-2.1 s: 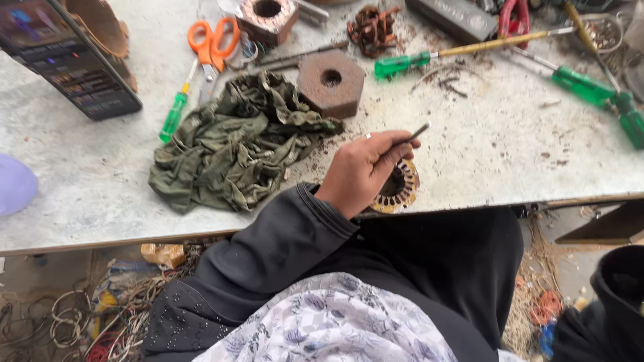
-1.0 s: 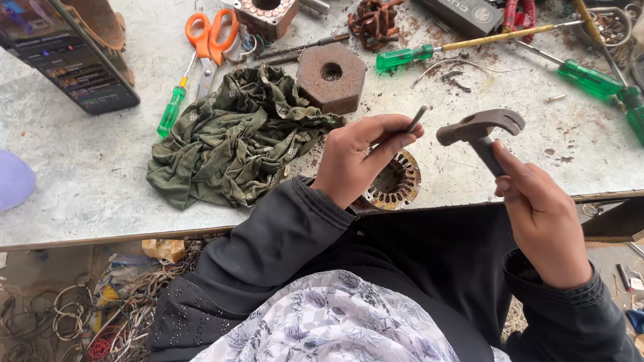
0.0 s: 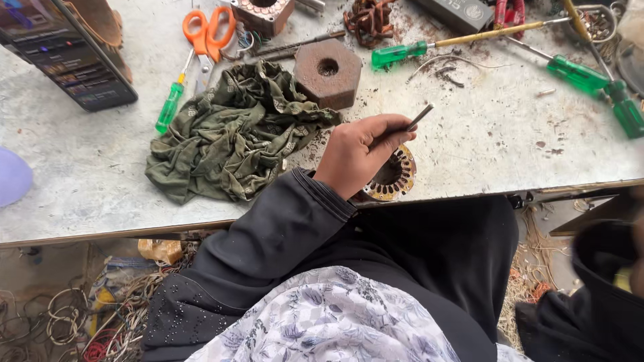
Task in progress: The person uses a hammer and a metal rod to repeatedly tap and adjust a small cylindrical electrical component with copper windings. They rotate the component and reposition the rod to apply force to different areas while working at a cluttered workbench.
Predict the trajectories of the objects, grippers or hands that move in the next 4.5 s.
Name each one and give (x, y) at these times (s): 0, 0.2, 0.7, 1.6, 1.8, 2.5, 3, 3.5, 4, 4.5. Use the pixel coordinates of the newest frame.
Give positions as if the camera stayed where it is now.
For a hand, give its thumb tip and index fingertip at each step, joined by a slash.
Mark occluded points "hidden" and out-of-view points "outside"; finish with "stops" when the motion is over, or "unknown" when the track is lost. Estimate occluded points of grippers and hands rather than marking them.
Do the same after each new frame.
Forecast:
claw hammer: (547, 110) (521, 106) (562, 111) (468, 150) (468, 150) (468, 150) (462, 147) (509, 114) (630, 82) (642, 107)
thin metal rod: (411, 126) (406, 131) (405, 133) (425, 133) (429, 131) (419, 131) (422, 139) (427, 137) (431, 139) (424, 134)
left hand: (405, 141)/(406, 126) (405, 139)/(406, 122) (406, 146)/(407, 131) (429, 147)/(427, 132) (437, 138)/(435, 121) (419, 141)/(429, 124) (429, 151)/(432, 133) (426, 152)/(432, 134) (431, 151)/(434, 135) (424, 146)/(428, 132)
right hand: (536, 154)/(529, 110) (556, 146)/(553, 100) (557, 155)/(560, 106) (398, 214)/(405, 145) (390, 213)/(403, 148) (390, 222)/(405, 151) (444, 156)/(458, 123) (513, 142)/(508, 107) (547, 161)/(531, 125) (578, 150)/(577, 129)

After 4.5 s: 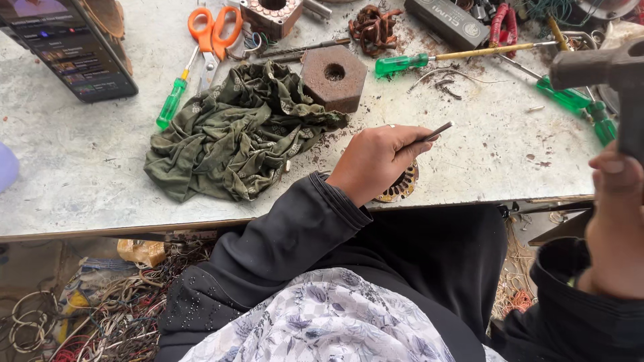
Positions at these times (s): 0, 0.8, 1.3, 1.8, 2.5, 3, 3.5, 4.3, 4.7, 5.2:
claw hammer: (630, 121) (458, 139) (467, 151) (467, 151) (467, 151) (467, 151) (467, 151) (521, 134) (582, 162) (563, 179)
thin metal rod: (427, 138) (434, 147) (436, 141) (433, 149) (433, 148) (439, 157) (443, 156) (453, 162) (451, 168) (447, 167)
round slotted stator with copper windings: (397, 180) (397, 180) (401, 193) (402, 197) (406, 200) (402, 199) (373, 169) stops
left hand: (427, 150)/(430, 136) (436, 161)/(429, 148) (441, 158)/(444, 139) (428, 163)/(437, 143) (430, 161)/(438, 141) (435, 173)/(444, 152) (437, 172)/(447, 150) (438, 179)/(452, 156) (437, 183)/(451, 160) (437, 182)/(454, 163)
right hand: (570, 158)/(570, 139) (455, 154)/(451, 132) (401, 219)/(416, 169) (402, 221)/(416, 171) (404, 221)/(422, 174) (403, 217)/(418, 171) (424, 222)/(438, 164) (522, 145)/(530, 116) (574, 181)/(571, 174) (555, 183)/(573, 145)

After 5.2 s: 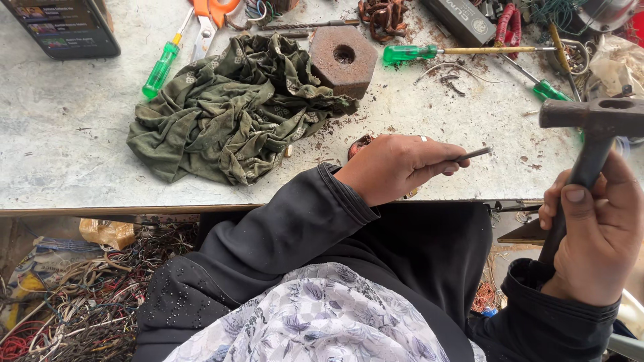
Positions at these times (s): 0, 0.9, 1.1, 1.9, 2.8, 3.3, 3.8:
claw hammer: (584, 176) (601, 192) (594, 194) (551, 185) outside (492, 149) (484, 148)
thin metal rod: (462, 158) (458, 158) (458, 158) (452, 155) (439, 151) (447, 163) (448, 172)
round slotted stator with copper windings: (368, 154) (368, 154) (368, 154) (368, 154) (368, 154) (368, 154) (404, 171)
left hand: (450, 172)/(470, 154) (450, 172)/(462, 157) (452, 172)/(458, 158) (445, 172)/(454, 158) (447, 163)/(457, 146) (450, 177)/(458, 160) (453, 182)/(460, 166)
right hand: (570, 180)/(588, 144) (583, 205)/(622, 155) (580, 211)/(615, 160) (589, 217)/(608, 183) (589, 199)/(587, 184) (471, 139)/(462, 106) (392, 204)/(408, 138)

